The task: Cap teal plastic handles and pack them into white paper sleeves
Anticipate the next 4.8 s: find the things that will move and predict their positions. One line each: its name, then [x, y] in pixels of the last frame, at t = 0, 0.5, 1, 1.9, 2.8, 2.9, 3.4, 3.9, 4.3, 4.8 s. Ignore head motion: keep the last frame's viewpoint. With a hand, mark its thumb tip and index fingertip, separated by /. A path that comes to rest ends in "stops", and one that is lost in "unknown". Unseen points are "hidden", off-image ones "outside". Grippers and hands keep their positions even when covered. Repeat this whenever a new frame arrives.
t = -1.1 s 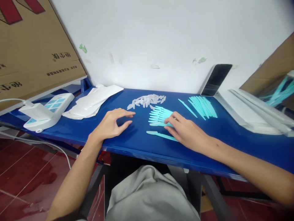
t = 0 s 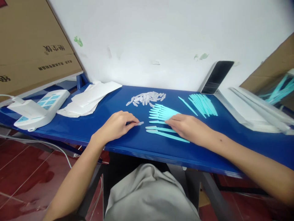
teal plastic handle: hidden hidden hidden hidden [165, 119] [165, 119] [169, 116] [174, 103] [175, 103] [173, 106]
translucent plastic cap: [140, 123] [142, 119] [149, 119] [155, 116] [152, 122] stops
translucent plastic cap: hidden hidden hidden hidden hidden hidden [154, 94] [159, 99] [159, 100] [161, 102]
left hand: [139, 123]/[140, 123] [140, 121]/[141, 121] [148, 121]/[140, 130] [146, 108]/[141, 113] [149, 105]/[149, 106] [150, 102]/[150, 103] [154, 96]/[152, 99] [159, 98]/[154, 107] [157, 96]/[149, 107] [163, 98]/[155, 108]
right hand: [172, 125]/[167, 126] [172, 119]/[167, 119] [171, 119]/[164, 115] [169, 122]/[162, 119] [174, 122]/[173, 125] [176, 122]/[175, 125] [180, 117]/[176, 117] [183, 106]/[179, 106] [183, 106]/[179, 107] [178, 109]/[174, 110]

